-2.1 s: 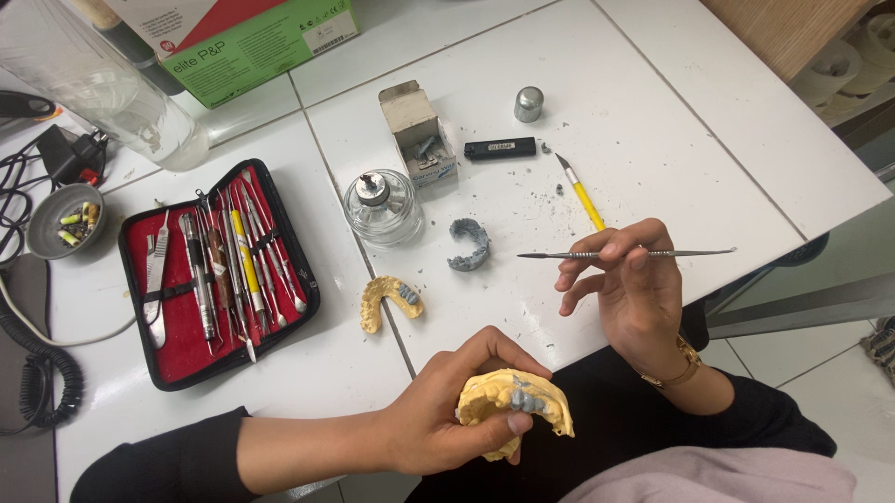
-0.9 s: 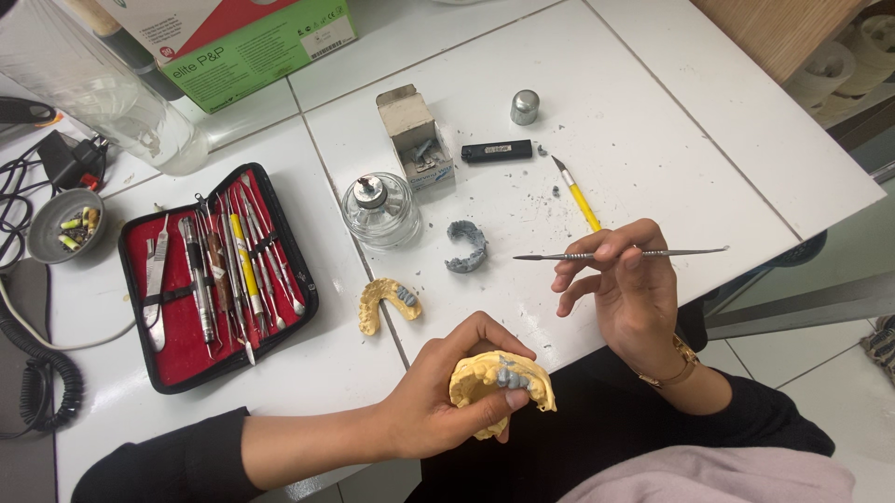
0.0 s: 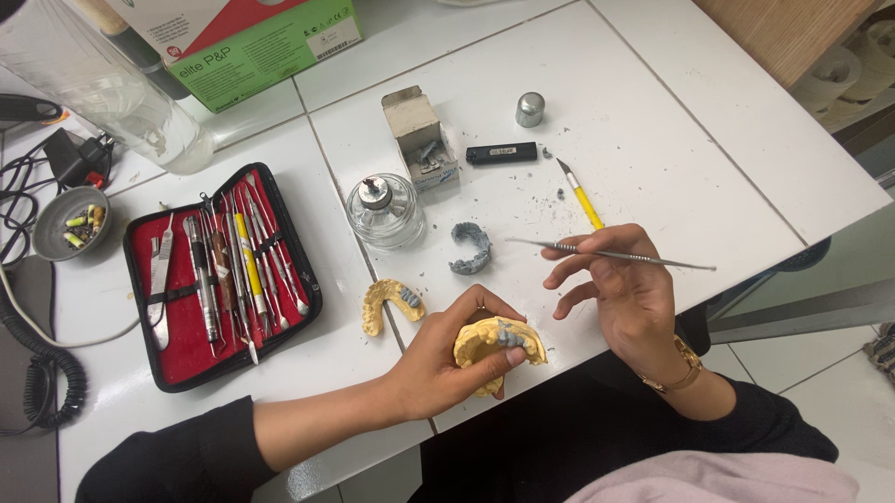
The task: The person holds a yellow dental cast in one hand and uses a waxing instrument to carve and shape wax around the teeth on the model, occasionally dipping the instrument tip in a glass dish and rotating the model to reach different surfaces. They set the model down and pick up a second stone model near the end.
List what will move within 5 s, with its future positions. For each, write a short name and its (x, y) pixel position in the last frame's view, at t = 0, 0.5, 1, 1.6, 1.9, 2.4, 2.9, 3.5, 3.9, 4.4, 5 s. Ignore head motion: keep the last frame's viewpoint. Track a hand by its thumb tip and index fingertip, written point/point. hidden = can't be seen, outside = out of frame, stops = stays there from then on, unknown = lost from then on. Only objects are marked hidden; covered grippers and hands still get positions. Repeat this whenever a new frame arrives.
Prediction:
yellow dental cast with blue wax teeth: (498, 344) (498, 344) (498, 345) (495, 351) (497, 351) (498, 346) (498, 347) (498, 346) (498, 349) (502, 360) (502, 366)
double-ended metal waxing instrument: (611, 254) (602, 256) (577, 267) (464, 212) (453, 201) (446, 213) (446, 216) (443, 216) (490, 242) (545, 309) (545, 321)
left hand: (519, 356)/(516, 327) (520, 356)/(517, 326) (518, 356)/(516, 326) (516, 362)/(516, 332) (518, 364)/(518, 334) (517, 358)/(517, 329) (518, 358)/(515, 328) (515, 359)/(516, 328) (515, 363)/(514, 333) (514, 384)/(520, 348) (513, 387)/(520, 350)
right hand: (608, 265)/(587, 247) (615, 259)/(580, 250) (585, 278)/(560, 268) (456, 226)/(441, 221) (452, 215)/(439, 214) (454, 228)/(435, 233) (446, 233)/(432, 233) (438, 242)/(419, 235) (492, 262)/(477, 239) (554, 331)/(552, 314) (536, 336)/(536, 319)

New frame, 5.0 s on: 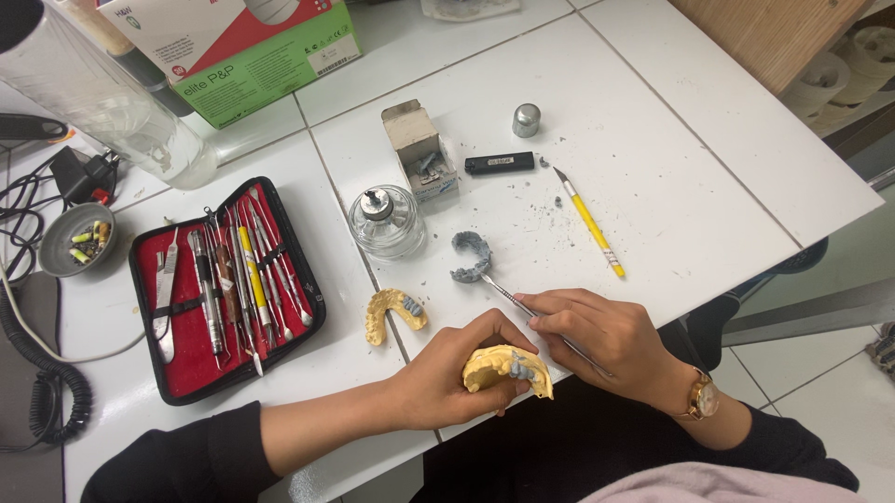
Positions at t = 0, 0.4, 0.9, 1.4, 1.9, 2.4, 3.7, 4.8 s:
yellow dental cast with blue wax teeth: (506, 369) (506, 369) (503, 357) (506, 363) (504, 345) stops
double-ended metal waxing instrument: (548, 324) (548, 322) (591, 317) (608, 320) (630, 321) (636, 333) (634, 336) (636, 350)
left hand: (519, 390)/(524, 353) (516, 388)/(525, 351) (520, 378)/(522, 337) (520, 426)/(530, 323) (519, 401)/(530, 312) (517, 399)/(530, 313) stops
right hand: (539, 340)/(538, 322) (540, 341)/(541, 321) (601, 318)/(577, 298) (591, 331)/(582, 313) (601, 311)/(627, 302) (600, 319)/(629, 315) (594, 321)/(622, 315) (594, 332)/(623, 329)

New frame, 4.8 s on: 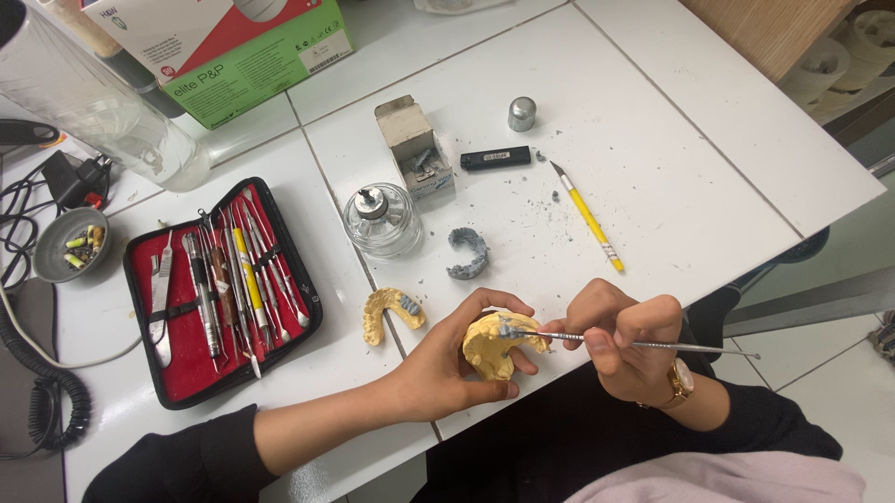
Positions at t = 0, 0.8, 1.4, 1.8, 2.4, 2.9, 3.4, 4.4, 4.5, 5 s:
double-ended metal waxing instrument: (635, 344) (636, 371) (638, 369) (643, 368) (643, 368) (643, 370) (642, 370) (641, 379) stops
right hand: (592, 327)/(621, 323) (580, 350)/(614, 350) (585, 346)/(619, 348) (589, 341)/(622, 345) (591, 341)/(624, 345) (591, 344)/(625, 347) (594, 343)/(624, 345) (590, 352)/(622, 354) (588, 353)/(621, 355) (586, 358)/(617, 360)

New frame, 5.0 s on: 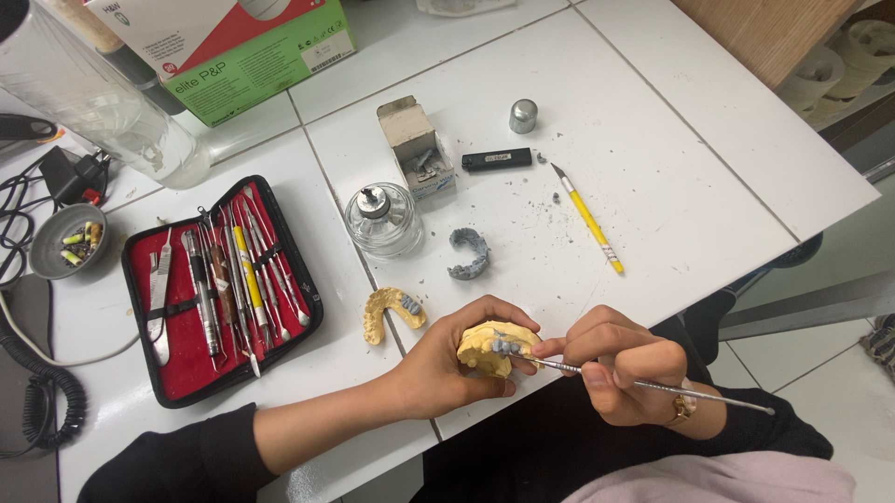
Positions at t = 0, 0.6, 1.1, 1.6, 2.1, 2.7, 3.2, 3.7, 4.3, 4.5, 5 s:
right hand: (587, 359)/(619, 361) (586, 358)/(618, 361) (591, 350)/(627, 355) (592, 347)/(627, 352) (593, 348)/(625, 351) (593, 345)/(624, 350) (600, 351)/(634, 356) (599, 363)/(637, 364) (591, 364)/(627, 365) stops

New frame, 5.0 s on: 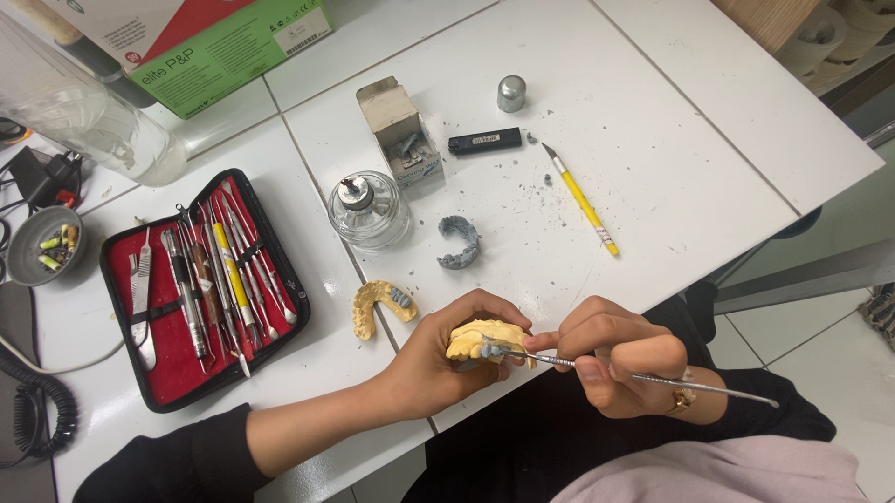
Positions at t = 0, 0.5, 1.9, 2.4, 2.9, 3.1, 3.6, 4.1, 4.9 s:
double-ended metal waxing instrument: (636, 376) (636, 377) (633, 370) (656, 303) (455, 200) (444, 188) (425, 199) (422, 202) (550, 289)
right hand: (582, 352)/(618, 350) (582, 352)/(619, 350) (581, 343)/(615, 346) (607, 295)/(642, 285) (435, 208)/(432, 195) (426, 202)/(418, 191) (422, 212)/(404, 208) (424, 214)/(405, 211) (550, 296)/(549, 280)

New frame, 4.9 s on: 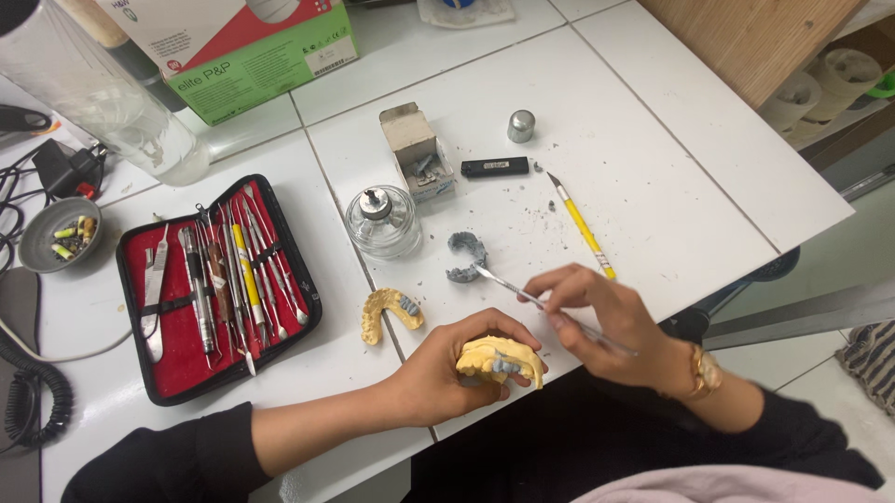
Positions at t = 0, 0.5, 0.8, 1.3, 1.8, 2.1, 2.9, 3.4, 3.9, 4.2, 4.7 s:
yellow dental cast with blue wax teeth: (499, 361) (501, 366) (500, 365) (498, 364) (498, 361) (495, 354) (504, 329) (506, 338) (506, 345) (509, 349) (510, 352)
double-ended metal waxing instrument: (554, 310) (543, 323) (540, 325) (538, 326) (538, 317) (568, 308) (619, 300) (637, 321) (650, 361) (652, 368) (654, 374)
left hand: (508, 395)/(532, 349) (509, 397)/(532, 357) (507, 396)/(531, 355) (504, 396)/(527, 354) (507, 396)/(529, 353) (508, 397)/(529, 341) (499, 345)/(523, 299) (518, 379)/(517, 300) (515, 385)/(524, 310) (517, 394)/(528, 315) (519, 398)/(529, 319)
right hand: (553, 317)/(553, 301) (535, 337)/(542, 326) (525, 339)/(533, 326) (524, 335)/(532, 323) (533, 334)/(538, 320) (570, 310)/(560, 294) (615, 305)/(602, 290) (591, 322)/(614, 309) (583, 353)/(603, 343) (579, 358)/(599, 351) (579, 364)/(599, 358)

